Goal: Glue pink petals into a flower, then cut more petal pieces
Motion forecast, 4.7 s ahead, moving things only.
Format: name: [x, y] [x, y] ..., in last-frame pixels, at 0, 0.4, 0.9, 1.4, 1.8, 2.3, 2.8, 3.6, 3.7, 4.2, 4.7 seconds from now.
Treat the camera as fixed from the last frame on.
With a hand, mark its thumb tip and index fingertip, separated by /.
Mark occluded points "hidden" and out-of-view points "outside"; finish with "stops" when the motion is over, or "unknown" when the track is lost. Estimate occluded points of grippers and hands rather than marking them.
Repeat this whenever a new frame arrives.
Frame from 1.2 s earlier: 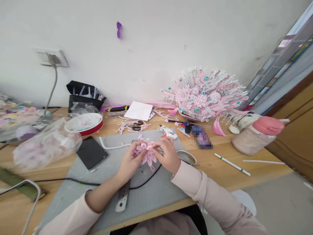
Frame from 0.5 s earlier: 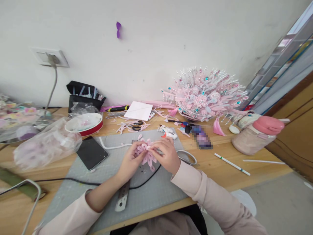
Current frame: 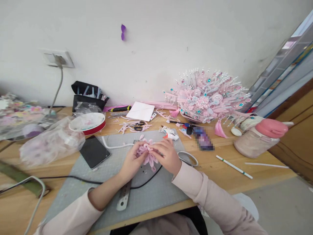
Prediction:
right hand: [150, 151]/[147, 149] [151, 152]/[146, 149] [150, 152]/[146, 149] [150, 152]/[144, 149] [151, 154]/[143, 150] [151, 155]/[142, 151] [151, 155]/[143, 154] stops

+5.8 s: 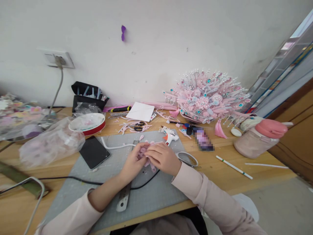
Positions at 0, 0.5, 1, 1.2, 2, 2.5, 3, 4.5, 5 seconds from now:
pink fabric flower: [146, 153] [146, 153] [148, 151] [148, 150] [146, 150] [139, 141] [142, 143] stops
left hand: [147, 156]/[149, 146] [149, 153]/[149, 145] [148, 150]/[146, 143] [147, 149]/[145, 143] [147, 151]/[147, 144] [138, 141]/[135, 136] [140, 142]/[137, 136] stops
right hand: [148, 158]/[144, 155] [150, 154]/[145, 154] [156, 149]/[150, 149] [155, 149]/[148, 149] [150, 153]/[145, 155] [154, 146]/[152, 145] [202, 132]/[200, 135] [204, 131]/[211, 131] unknown

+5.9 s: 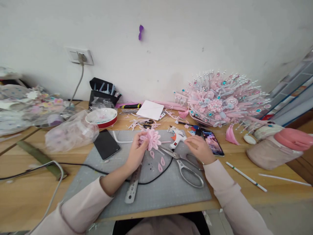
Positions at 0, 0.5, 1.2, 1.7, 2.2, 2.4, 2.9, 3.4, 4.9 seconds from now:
pink fabric flower: [151, 138] [154, 140] [155, 143] [147, 134] [149, 143] stops
left hand: [149, 139]/[147, 134] [151, 141]/[151, 132] [156, 151]/[157, 135] [145, 135]/[142, 124] [150, 137]/[149, 136] [150, 136]/[149, 139] [152, 141]/[150, 134] [152, 142]/[148, 132] [153, 140]/[149, 137]
right hand: [185, 143]/[183, 144] [163, 147]/[165, 151] [158, 152]/[154, 151] [157, 158]/[154, 158] [156, 134]/[152, 133] [151, 135]/[148, 133] [151, 137]/[147, 138] [152, 138]/[146, 136] [154, 135]/[153, 135]

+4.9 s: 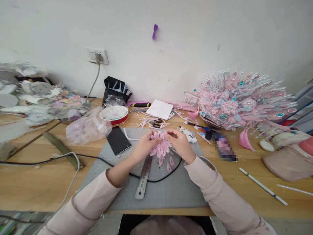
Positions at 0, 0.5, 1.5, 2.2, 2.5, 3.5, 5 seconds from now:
pink fabric flower: [161, 144] [161, 146] [161, 138] [161, 139] [162, 138] [162, 135] [158, 133]
right hand: [164, 135]/[164, 135] [162, 137]/[163, 136] [166, 134]/[166, 135] [164, 138]/[160, 138] [165, 140]/[161, 140] [169, 132]/[167, 132] [161, 144]/[156, 145]

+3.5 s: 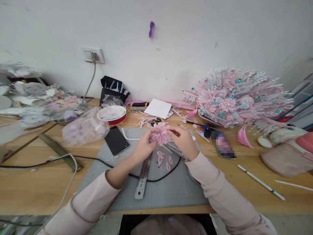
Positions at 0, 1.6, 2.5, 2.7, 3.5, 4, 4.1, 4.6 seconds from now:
pink fabric flower: [160, 134] [156, 132] [157, 132] [151, 128] [159, 133] [160, 136] [159, 136] [134, 119]
left hand: [159, 140]/[160, 133] [152, 142]/[155, 125] [153, 133]/[152, 125] [148, 129]/[144, 122] [156, 133]/[151, 126] [159, 135]/[158, 132] [159, 136]/[159, 133] [133, 120]/[130, 121]
right hand: [168, 131]/[165, 131] [159, 143]/[155, 144] [156, 148]/[154, 150] [163, 142]/[157, 143] [162, 134]/[164, 140] [163, 136]/[161, 134] [164, 135]/[161, 136] [165, 137]/[165, 144]

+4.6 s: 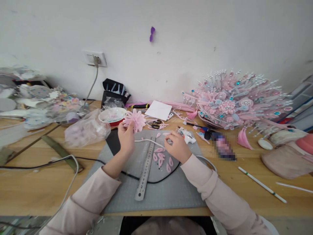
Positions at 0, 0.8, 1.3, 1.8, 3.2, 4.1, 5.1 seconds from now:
pink fabric flower: [135, 121] [160, 139] [160, 141] [160, 145] [160, 134] [159, 140] [159, 139]
left hand: [134, 122]/[131, 123] [159, 138]/[155, 140] [159, 138]/[156, 147] [162, 140]/[164, 140] [160, 138]/[156, 145] [164, 141]/[157, 138] [163, 141]/[158, 138]
right hand: [165, 139]/[165, 145] [160, 139]/[160, 142] [161, 140]/[161, 144] [161, 142]/[160, 147] [175, 128]/[177, 140] [165, 143]/[173, 149] [165, 137]/[163, 133]

